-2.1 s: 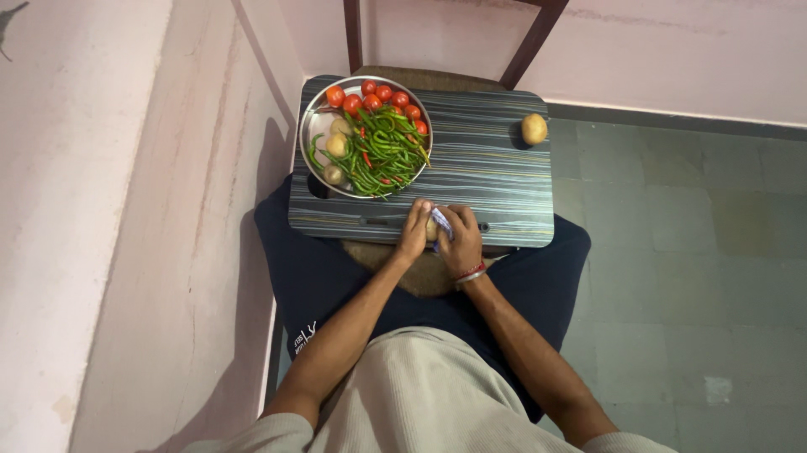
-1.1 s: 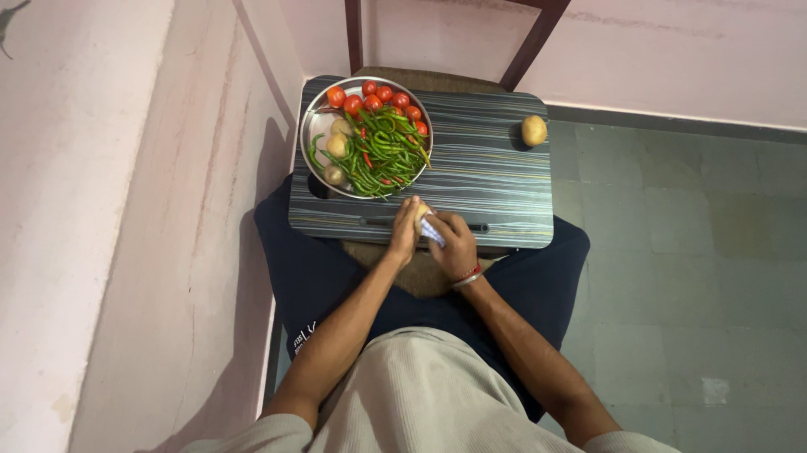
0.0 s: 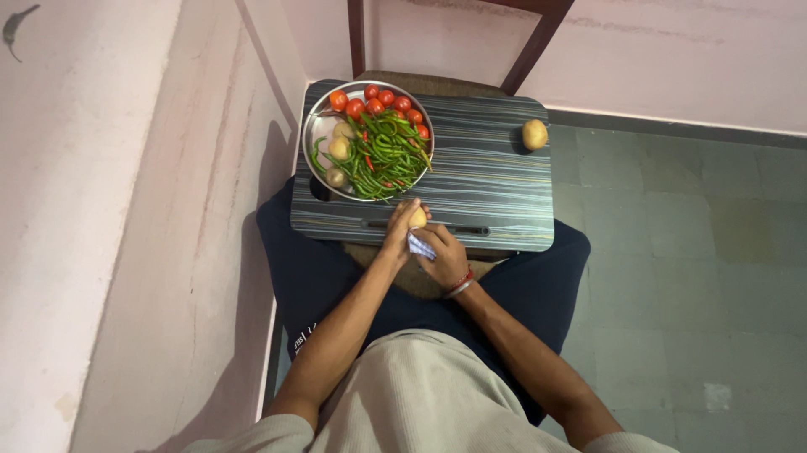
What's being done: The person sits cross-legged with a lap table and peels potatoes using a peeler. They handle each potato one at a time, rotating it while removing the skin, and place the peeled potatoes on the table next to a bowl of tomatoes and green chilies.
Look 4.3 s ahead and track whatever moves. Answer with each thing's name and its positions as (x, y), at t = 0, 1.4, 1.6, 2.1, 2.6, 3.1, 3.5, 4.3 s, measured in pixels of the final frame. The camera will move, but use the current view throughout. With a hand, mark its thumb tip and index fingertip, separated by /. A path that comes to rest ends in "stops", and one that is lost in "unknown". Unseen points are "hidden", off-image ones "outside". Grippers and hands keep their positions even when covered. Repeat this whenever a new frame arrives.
blue and white checked cloth: (421, 247) (447, 229) (442, 234) (440, 231) (422, 240) (438, 228) (420, 240) (416, 247)
left hand: (416, 201)/(417, 204) (426, 209)/(433, 217) (425, 209)/(435, 214) (416, 203)/(426, 209) stops
right hand: (418, 251)/(415, 230) (443, 228)/(446, 211) (436, 235)/(438, 216) (435, 232)/(437, 211) (420, 245)/(416, 225) (434, 231)/(435, 211) (417, 245)/(412, 227) (414, 252)/(412, 235)

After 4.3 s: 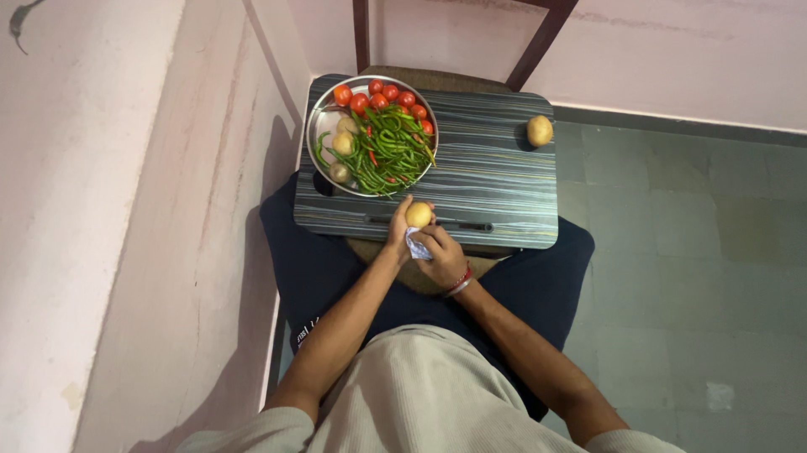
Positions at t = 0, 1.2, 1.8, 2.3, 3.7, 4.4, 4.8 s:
blue and white checked cloth: (419, 245) (448, 229) (445, 228) (431, 237) (431, 239) (443, 230) (435, 239)
left hand: (408, 195)/(429, 206) (427, 201)/(442, 219) (422, 201)/(436, 213) (412, 198)/(432, 210) (408, 194)/(428, 208) stops
right hand: (417, 250)/(415, 233) (440, 230)/(446, 212) (439, 231)/(441, 211) (428, 241)/(426, 221) (426, 243)/(425, 223) (437, 233)/(440, 215) (430, 242)/(430, 223)

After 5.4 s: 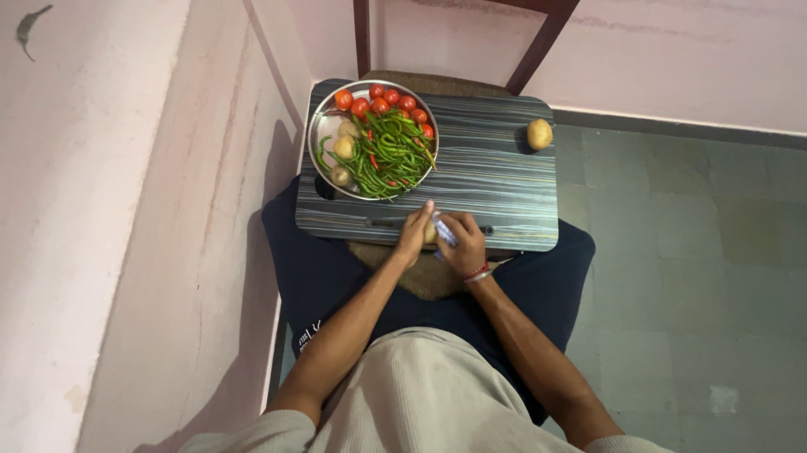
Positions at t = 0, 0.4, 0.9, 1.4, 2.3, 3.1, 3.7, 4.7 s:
blue and white checked cloth: (445, 233) (423, 248) (445, 229) (442, 233) (440, 232) (425, 243) (437, 234) (426, 244)
left hand: (427, 204)/(441, 216) (413, 195)/(429, 211) (431, 205)/(435, 210) (429, 204)/(434, 213) (422, 205)/(428, 210) (418, 205)/(424, 213) (418, 203)/(425, 212) (413, 197)/(424, 211)
right hand: (438, 234)/(439, 214) (418, 250)/(415, 233) (439, 230)/(441, 212) (436, 234)/(436, 214) (435, 235)/(436, 214) (424, 249)/(420, 227) (431, 238)/(432, 217) (422, 248)/(419, 229)

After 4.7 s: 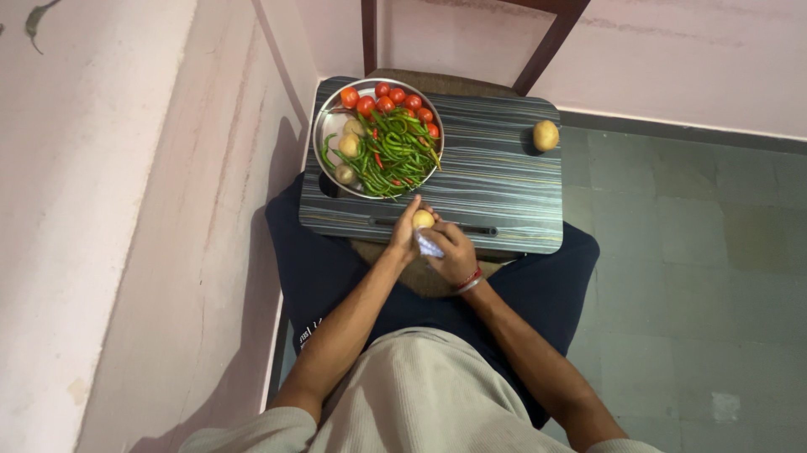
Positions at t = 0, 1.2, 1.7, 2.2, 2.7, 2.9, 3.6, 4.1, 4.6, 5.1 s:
blue and white checked cloth: (429, 244) (437, 235) (443, 225) (431, 227) (450, 228) (437, 233) (429, 238) (444, 228) (444, 228) (430, 243)
left hand: (416, 197)/(427, 211) (423, 197)/(429, 208) (429, 201)/(433, 203) (427, 196)/(443, 205) (426, 203)/(443, 212) (418, 198)/(434, 209) (413, 196)/(435, 210) (415, 197)/(434, 208) (414, 197)/(427, 207) (416, 198)/(426, 204)
right hand: (425, 248)/(422, 229) (430, 238)/(433, 220) (440, 226)/(443, 207) (439, 237)/(428, 218) (445, 231)/(446, 210) (435, 238)/(434, 216) (427, 244)/(425, 223) (438, 232)/(437, 211) (437, 232)/(438, 213) (423, 248)/(425, 229)

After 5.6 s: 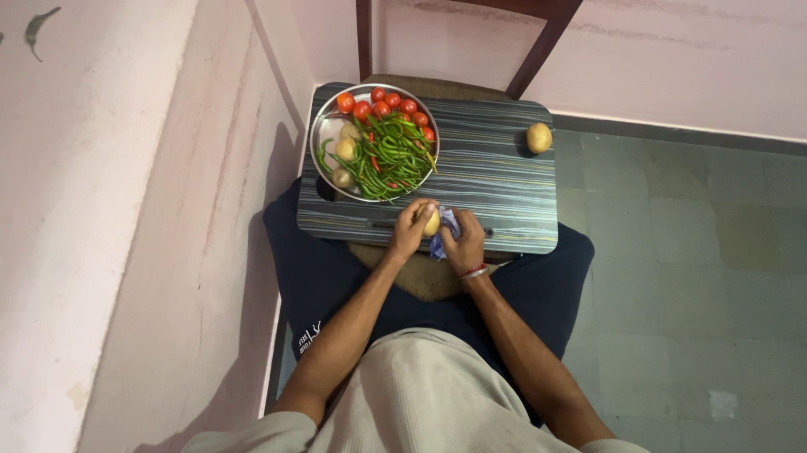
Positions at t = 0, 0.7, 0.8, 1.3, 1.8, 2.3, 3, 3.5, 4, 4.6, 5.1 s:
blue and white checked cloth: (445, 230) (444, 229) (443, 230) (439, 234) (433, 237) (435, 233) (426, 240) (426, 235) (435, 230) (427, 238) (435, 230)
left hand: (432, 207)/(436, 207) (427, 206)/(433, 206) (425, 205)/(427, 207) (420, 200)/(428, 217) (401, 195)/(428, 217) (406, 196)/(427, 217) (404, 197)/(426, 215) (400, 196)/(422, 211) (417, 207)/(423, 206) (412, 199)/(435, 210) (411, 200)/(435, 211)
right hand: (445, 224)/(449, 209) (442, 227)/(445, 212) (442, 228)/(444, 212) (435, 237)/(436, 218) (428, 243)/(430, 223) (431, 237)/(431, 217) (420, 246)/(421, 225) (422, 243)/(421, 222) (431, 236)/(432, 216) (423, 244)/(423, 223) (430, 235)/(432, 215)

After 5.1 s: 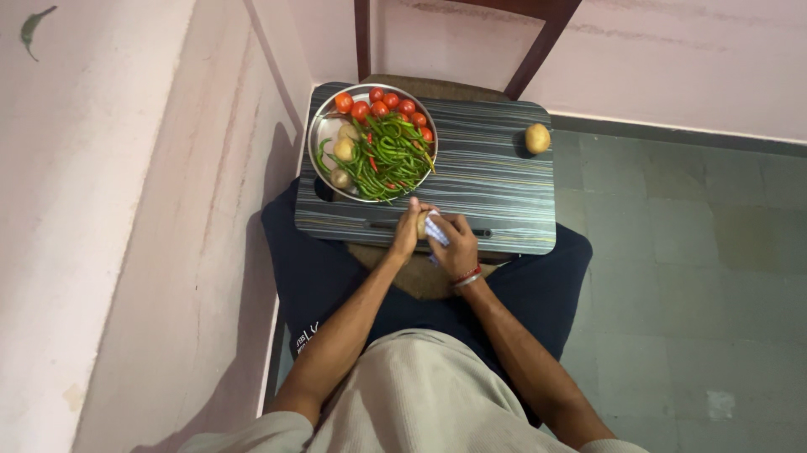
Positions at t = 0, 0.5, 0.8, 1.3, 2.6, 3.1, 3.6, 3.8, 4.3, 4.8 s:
blue and white checked cloth: (435, 230) (433, 233) (440, 229) (439, 227) (419, 241) (430, 238) (448, 225) (447, 226) (434, 234) (450, 229)
left hand: (411, 200)/(435, 211) (405, 197)/(436, 211) (405, 197)/(434, 209) (415, 198)/(430, 205) (417, 197)/(428, 205) (429, 207)/(438, 215) (429, 206)/(437, 215) (428, 206)/(437, 215) (426, 203)/(438, 216) (434, 211)/(447, 218)
right hand: (430, 236)/(432, 215) (429, 237)/(430, 218) (433, 234)/(435, 214) (432, 232)/(433, 213) (417, 250)/(415, 230) (427, 244)/(427, 225) (447, 225)/(446, 210) (445, 230)/(445, 214) (431, 238)/(430, 221) (447, 228)/(449, 213)

